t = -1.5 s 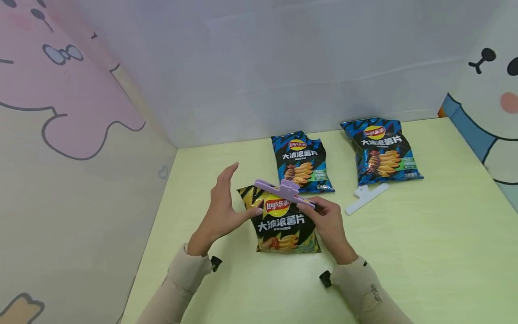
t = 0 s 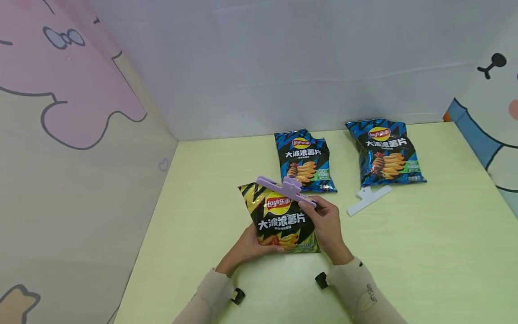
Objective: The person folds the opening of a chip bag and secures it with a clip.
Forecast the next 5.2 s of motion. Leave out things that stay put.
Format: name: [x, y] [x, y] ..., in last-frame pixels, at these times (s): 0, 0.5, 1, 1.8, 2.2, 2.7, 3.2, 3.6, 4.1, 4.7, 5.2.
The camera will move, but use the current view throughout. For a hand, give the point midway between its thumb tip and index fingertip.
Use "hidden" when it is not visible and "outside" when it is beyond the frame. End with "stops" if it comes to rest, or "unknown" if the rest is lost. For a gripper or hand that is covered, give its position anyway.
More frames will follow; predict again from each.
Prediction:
yellow and black chip bag: [282, 220] [280, 217] [259, 201] [242, 181] [239, 169] [234, 158] [231, 156] [230, 157] [231, 160] [231, 165] [232, 168]
purple bag clip: [288, 190] [288, 187] [264, 169] [248, 150] [243, 137] [241, 127] [236, 125] [237, 128] [237, 132] [237, 138] [238, 141]
left hand: [278, 230] [274, 227] [254, 213] [233, 196] [229, 183] [221, 170] [219, 166] [219, 167] [218, 168] stops
right hand: [299, 201] [293, 200] [278, 204] [261, 190] [256, 178] [250, 167] [248, 164] [248, 163] [248, 166] [247, 171] [248, 172]

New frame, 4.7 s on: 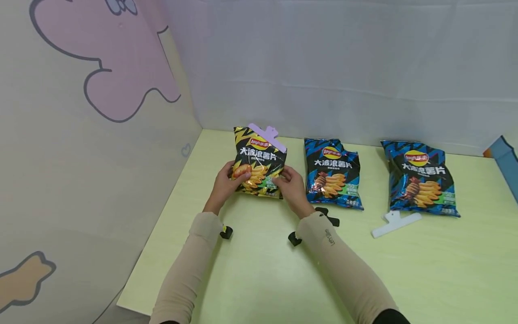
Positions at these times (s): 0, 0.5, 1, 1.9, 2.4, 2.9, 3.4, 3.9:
purple bag clip: [269, 137] [269, 140] [268, 143] [268, 145] stops
left hand: [243, 167] [243, 167] [241, 169] [237, 166] [240, 160] [251, 157] [259, 156] [273, 157]
right hand: [274, 171] [275, 173] [274, 176] [278, 176] [288, 171] [296, 168] [301, 164] [311, 162]

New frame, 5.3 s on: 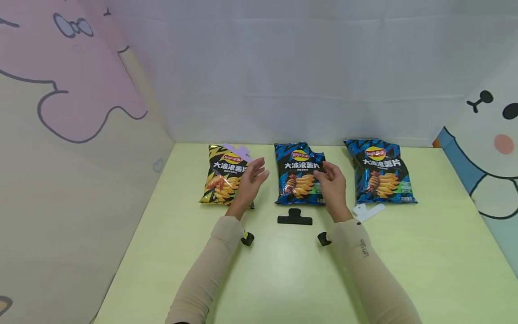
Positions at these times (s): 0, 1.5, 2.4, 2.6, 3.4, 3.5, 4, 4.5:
left hand: [264, 165] [279, 170] [284, 177] [285, 179] [287, 175] stops
right hand: [319, 166] [326, 171] [319, 178] [320, 177] [318, 175] stops

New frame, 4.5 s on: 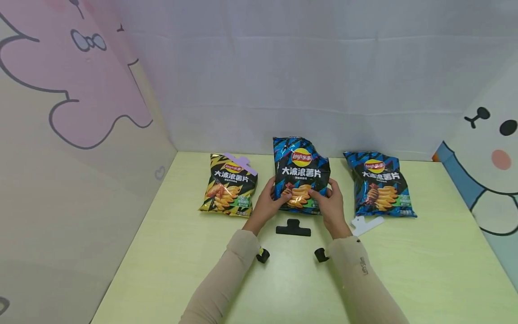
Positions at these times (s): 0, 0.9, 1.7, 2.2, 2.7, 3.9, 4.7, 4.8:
blue and black chip bag: [302, 176] [302, 175] [300, 174] [300, 177] [299, 180] [290, 194] [281, 204] [281, 204]
left hand: [284, 182] [284, 182] [281, 183] [280, 186] [279, 190] [271, 204] [261, 215] [261, 215]
right hand: [314, 183] [315, 185] [314, 186] [313, 188] [312, 192] [304, 203] [297, 211] [296, 211]

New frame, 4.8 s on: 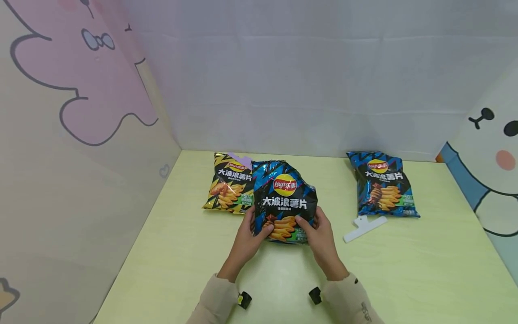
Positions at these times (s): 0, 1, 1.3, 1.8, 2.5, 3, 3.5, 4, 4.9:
blue and black chip bag: [284, 202] [272, 214] [268, 217] [263, 222] [259, 225] stops
left hand: [264, 213] [256, 225] [253, 228] [248, 232] [245, 235] [245, 234] [224, 201] [242, 180] [263, 190]
right hand: [299, 209] [291, 213] [289, 214] [284, 218] [280, 217] [283, 210] stops

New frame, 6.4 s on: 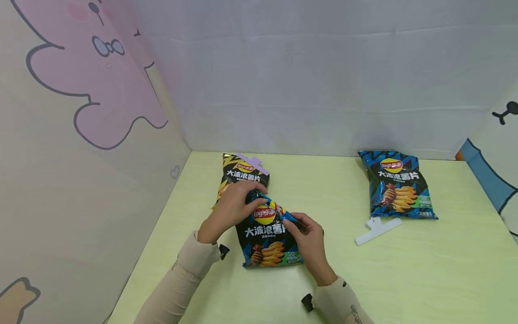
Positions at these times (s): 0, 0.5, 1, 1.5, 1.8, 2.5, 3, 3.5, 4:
right hand: [283, 217] [284, 218] [286, 217] [295, 211] [300, 208] [298, 216] [302, 222] [304, 227] [305, 226]

